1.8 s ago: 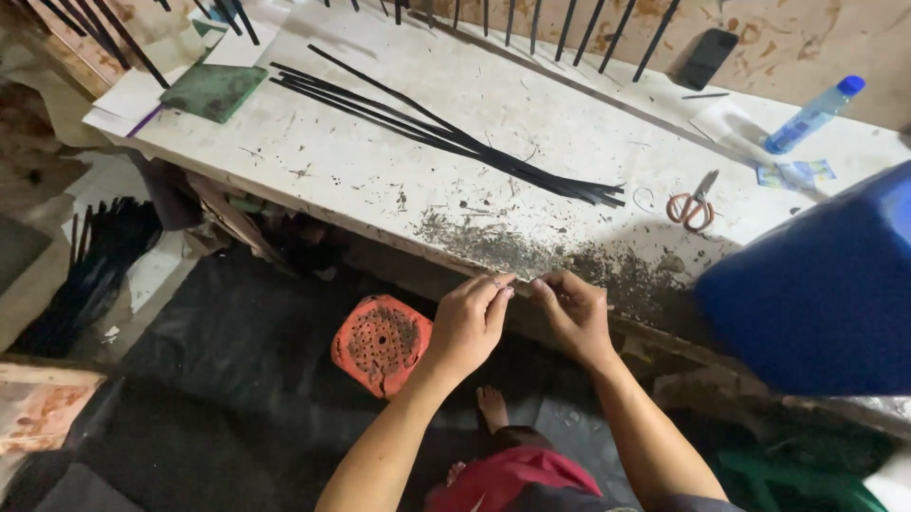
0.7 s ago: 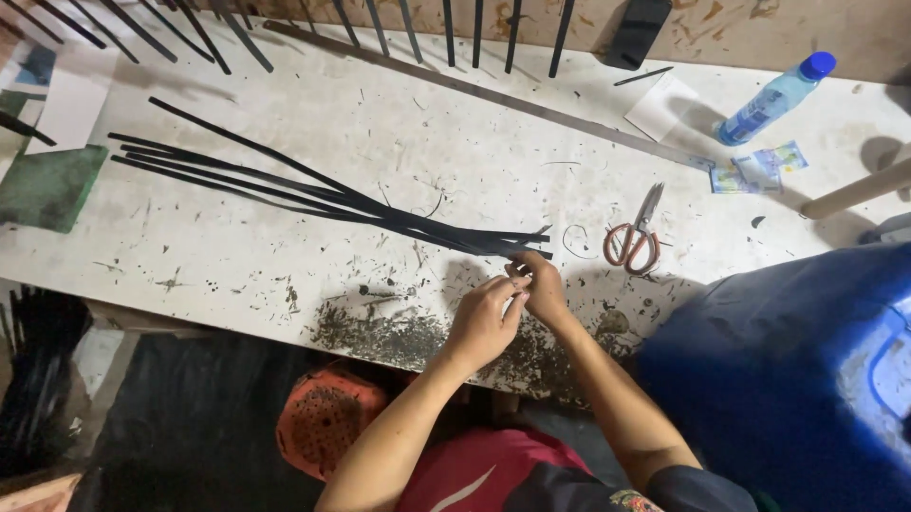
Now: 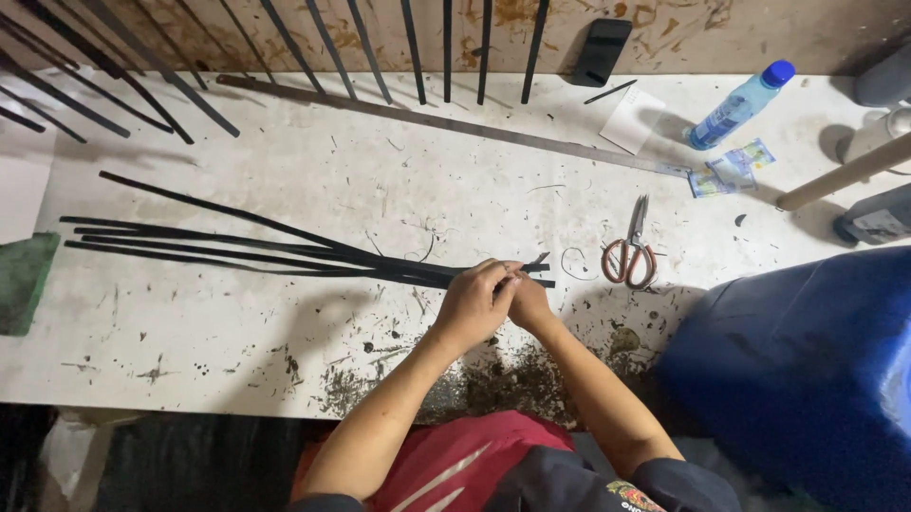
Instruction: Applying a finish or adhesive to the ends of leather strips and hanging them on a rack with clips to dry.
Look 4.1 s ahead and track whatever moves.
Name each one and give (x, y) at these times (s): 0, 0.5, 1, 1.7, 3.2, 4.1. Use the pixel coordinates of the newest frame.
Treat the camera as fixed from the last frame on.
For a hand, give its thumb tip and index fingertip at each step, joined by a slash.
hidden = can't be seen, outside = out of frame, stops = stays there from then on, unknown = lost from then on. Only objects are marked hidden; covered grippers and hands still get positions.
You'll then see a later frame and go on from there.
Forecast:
black leather strip: (306, 272) (339, 276) (496, 316) outside outside (863, 407)
left hand: (519, 282)/(522, 274) (591, 310)/(596, 304) (769, 383)/(770, 382) outside outside outside
right hand: (501, 294)/(500, 285) (594, 303)/(604, 334) (851, 399)/(818, 397) outside outside outside

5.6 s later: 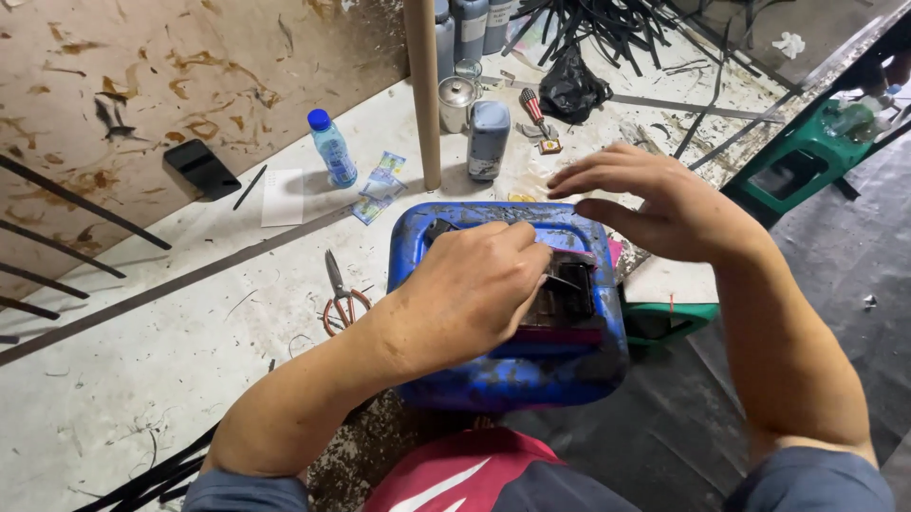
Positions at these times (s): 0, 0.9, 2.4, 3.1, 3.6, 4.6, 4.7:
black leather strip: (363, 407) (387, 306) (438, 265) (452, 259) (440, 269) (404, 281) (404, 280)
left hand: (537, 276)/(522, 279) (536, 290)/(538, 282) (580, 274)/(576, 289) (604, 273)/(601, 288) (589, 261)/(590, 277) (534, 286)/(533, 285) (538, 288)/(537, 286)
right hand: (577, 214)/(553, 199) (456, 273)/(452, 271) (595, 277)/(598, 288) (599, 280)/(609, 293) (595, 282)/(600, 291) (573, 287)/(578, 288) (576, 289)/(582, 289)

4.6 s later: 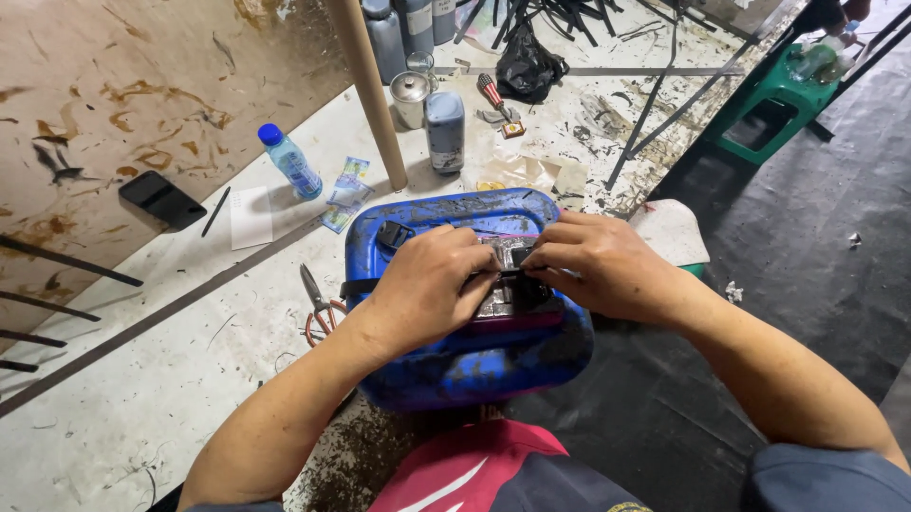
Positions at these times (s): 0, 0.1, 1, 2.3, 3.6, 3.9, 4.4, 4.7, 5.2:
black leather strip: (359, 287) (359, 286) (370, 283) (368, 290) (365, 296) (367, 289) (384, 265) (399, 257) (496, 275)
left hand: (491, 274)/(490, 274) (496, 276)/(495, 274) (516, 274)/(513, 282) (515, 274)/(514, 283) stops
right hand: (529, 271)/(534, 271) (533, 272)/(539, 271) (562, 269)/(572, 270) (564, 271)/(568, 270) (538, 274)/(546, 275) (566, 275)/(574, 273) (534, 269)/(541, 269) (560, 269)/(565, 270) (542, 274)/(547, 273)

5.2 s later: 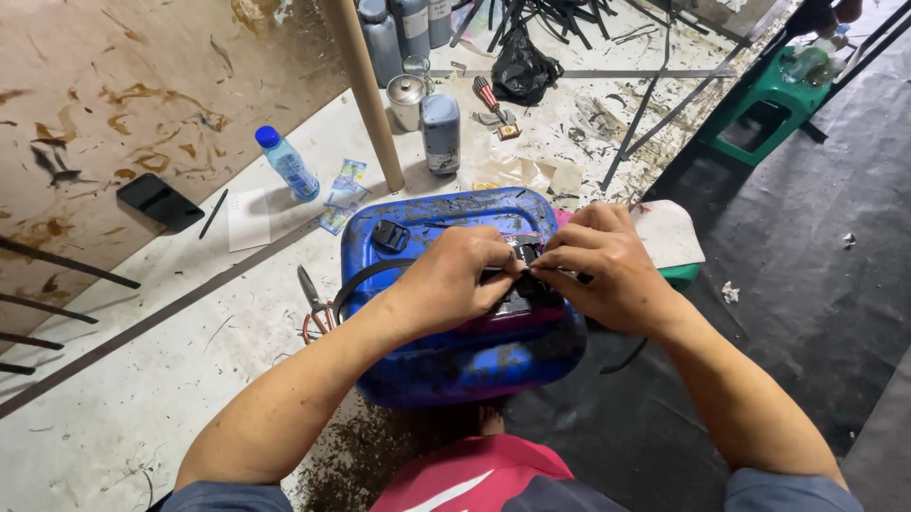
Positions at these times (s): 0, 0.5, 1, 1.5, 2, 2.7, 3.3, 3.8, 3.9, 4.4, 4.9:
black leather strip: (491, 272) (532, 271) (544, 270) (542, 271) (529, 268) (541, 276) stops
right hand: (536, 271)/(542, 270) (553, 273)/(560, 272) (551, 330)/(530, 236) (541, 333)/(527, 233) (536, 282)/(546, 272) (561, 282)/(576, 279) (535, 278)/(544, 276) (548, 278)/(560, 276) (567, 279)/(579, 276) (550, 279)/(561, 276) (541, 278)/(556, 279)

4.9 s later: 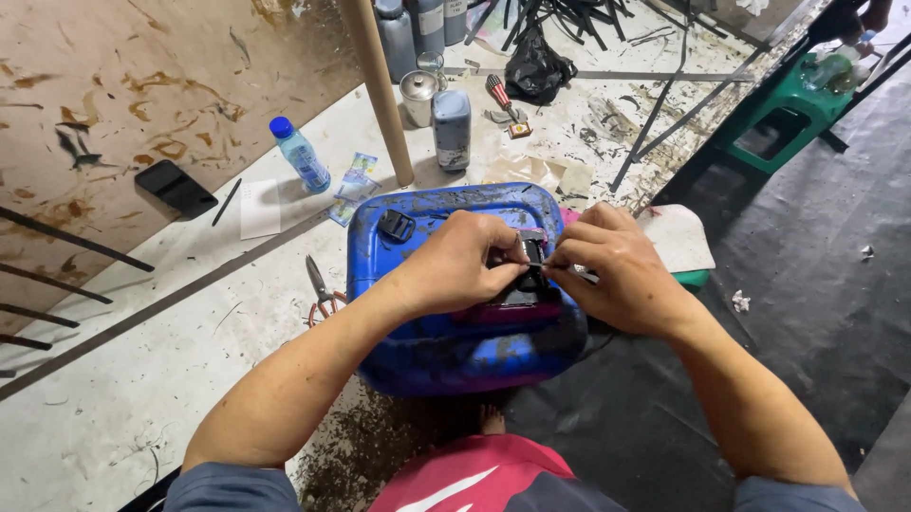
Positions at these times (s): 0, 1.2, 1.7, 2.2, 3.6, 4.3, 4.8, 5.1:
black leather strip: (541, 266) (559, 270) (553, 267) (552, 264) (550, 268) (546, 266) (557, 268) (569, 269)
left hand: (519, 267)/(524, 268) (517, 265)/(524, 265) (517, 266)/(524, 267) (517, 264)/(524, 264) (519, 263)/(527, 264) (520, 265)/(525, 266) (534, 269)/(528, 275) (547, 257)/(541, 264)
right hand: (544, 271)/(558, 272) (543, 269)/(554, 270) (572, 271)/(581, 270) (569, 270)/(577, 268) (563, 273)/(570, 269) (552, 269)/(559, 269) (568, 268)/(571, 268) (584, 267)/(588, 267)

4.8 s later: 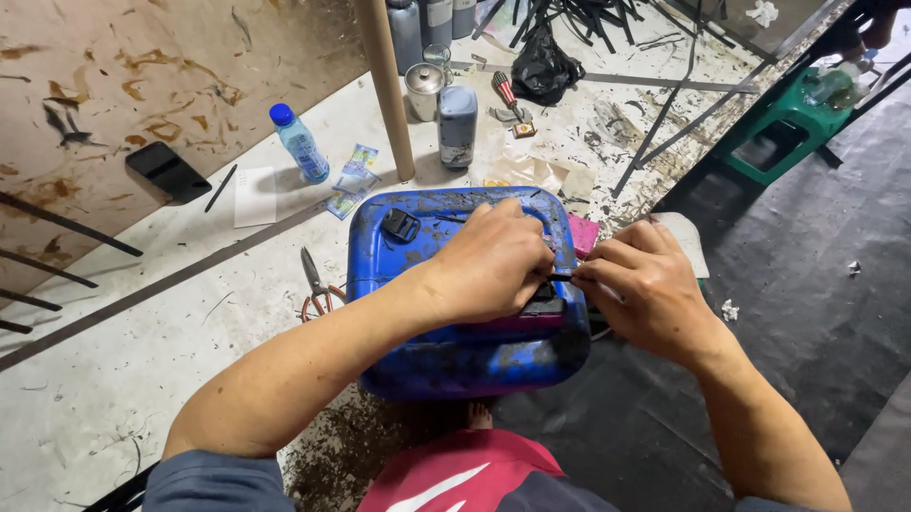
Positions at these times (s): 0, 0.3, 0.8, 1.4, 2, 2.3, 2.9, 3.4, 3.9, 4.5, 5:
black leather strip: (564, 277) (575, 279) (595, 274) (604, 267) (601, 262) (599, 263) (596, 262) (619, 270) (649, 302) (606, 453) outside
left hand: (540, 277)/(533, 282) (552, 265)/(547, 271) (556, 252)/(571, 262) (565, 250)/(574, 256) (561, 253)/(573, 248) (561, 254)/(571, 248) (561, 260)/(566, 250) (579, 257)/(590, 248) (648, 330)/(636, 321) (611, 478)/(602, 490) outside
right hand: (574, 277)/(578, 277) (592, 277)/(595, 277) (616, 276)/(614, 272) (631, 262)/(638, 269) (623, 259)/(642, 274) (616, 260)/(642, 277) (611, 261)/(635, 281) (637, 274)/(670, 299) (665, 325)/(674, 337) (610, 472)/(623, 468) outside

